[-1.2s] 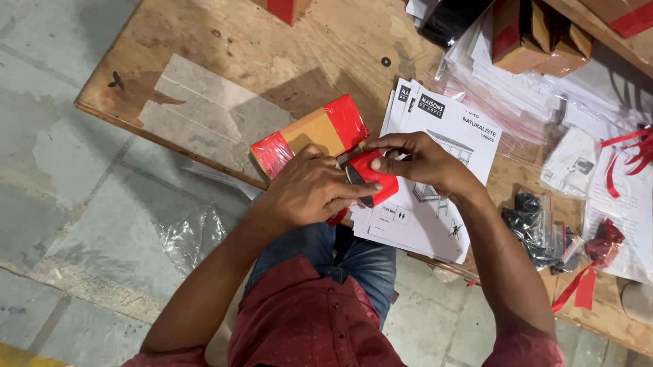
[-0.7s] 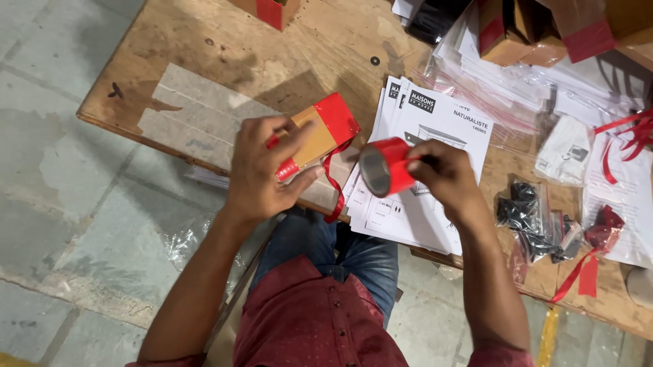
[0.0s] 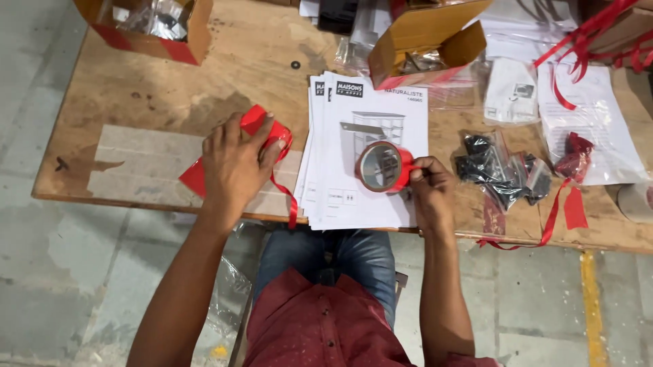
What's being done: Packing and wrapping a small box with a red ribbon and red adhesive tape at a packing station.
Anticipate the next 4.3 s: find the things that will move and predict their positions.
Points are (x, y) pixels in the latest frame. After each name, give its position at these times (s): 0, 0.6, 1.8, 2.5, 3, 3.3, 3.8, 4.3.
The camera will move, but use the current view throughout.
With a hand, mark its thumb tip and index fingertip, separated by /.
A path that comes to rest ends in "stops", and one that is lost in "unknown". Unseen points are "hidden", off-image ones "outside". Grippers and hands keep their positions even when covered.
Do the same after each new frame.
small closed cardboard box with red tape and ribbon: (235, 153) (242, 146) (242, 146) (242, 146) (242, 146) (242, 154) (215, 139) (317, 131)
red adhesive tape roll: (384, 167) (389, 164) (385, 168) (397, 172) (409, 168) (378, 179) (381, 186) (394, 172)
open cardboard box with red tape corners: (426, 48) (426, 48) (256, 13) (263, 18) stops
left hand: (282, 145)/(272, 118) (398, 102)/(412, 55) (248, 64)/(241, 45) (372, 132)/(380, 110) (281, 185)/(271, 151) (241, 198)/(179, 151) (160, 170)/(202, 163) (255, 153)/(302, 155)
right hand: (411, 170)/(412, 169) (417, 169)/(415, 169) (413, 174)/(413, 171) (425, 177)/(425, 176) (439, 179)/(439, 175) (410, 181)/(410, 180) (412, 190)/(411, 188) (426, 179)/(426, 178)

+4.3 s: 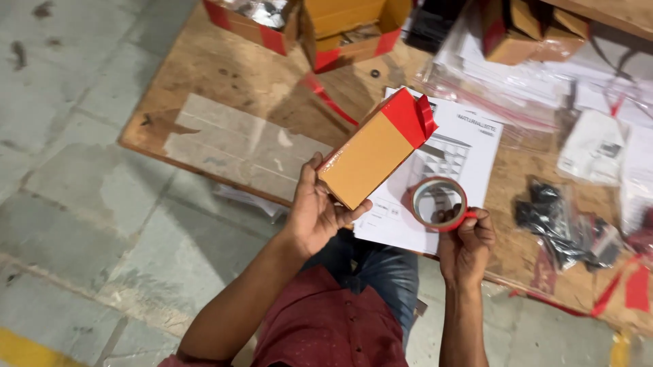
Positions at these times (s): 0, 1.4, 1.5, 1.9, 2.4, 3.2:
small closed cardboard box with red tape and ribbon: (375, 149) (395, 143) (395, 143) (395, 143) (394, 138) (428, 179)
red adhesive tape roll: (439, 204) (421, 216) (424, 215) (441, 229) (434, 229) (428, 221)
left hand: (314, 157)/(356, 168) (407, 184)/(409, 196) (406, 178)/(406, 201) (385, 144)/(392, 159) (382, 155)/(381, 155) (392, 228)/(392, 158)
right hand: (471, 218)/(471, 218) (410, 254)/(473, 189) (416, 250)/(471, 199) (435, 238)/(457, 225) (431, 243)/(450, 237) (417, 218)/(441, 222)

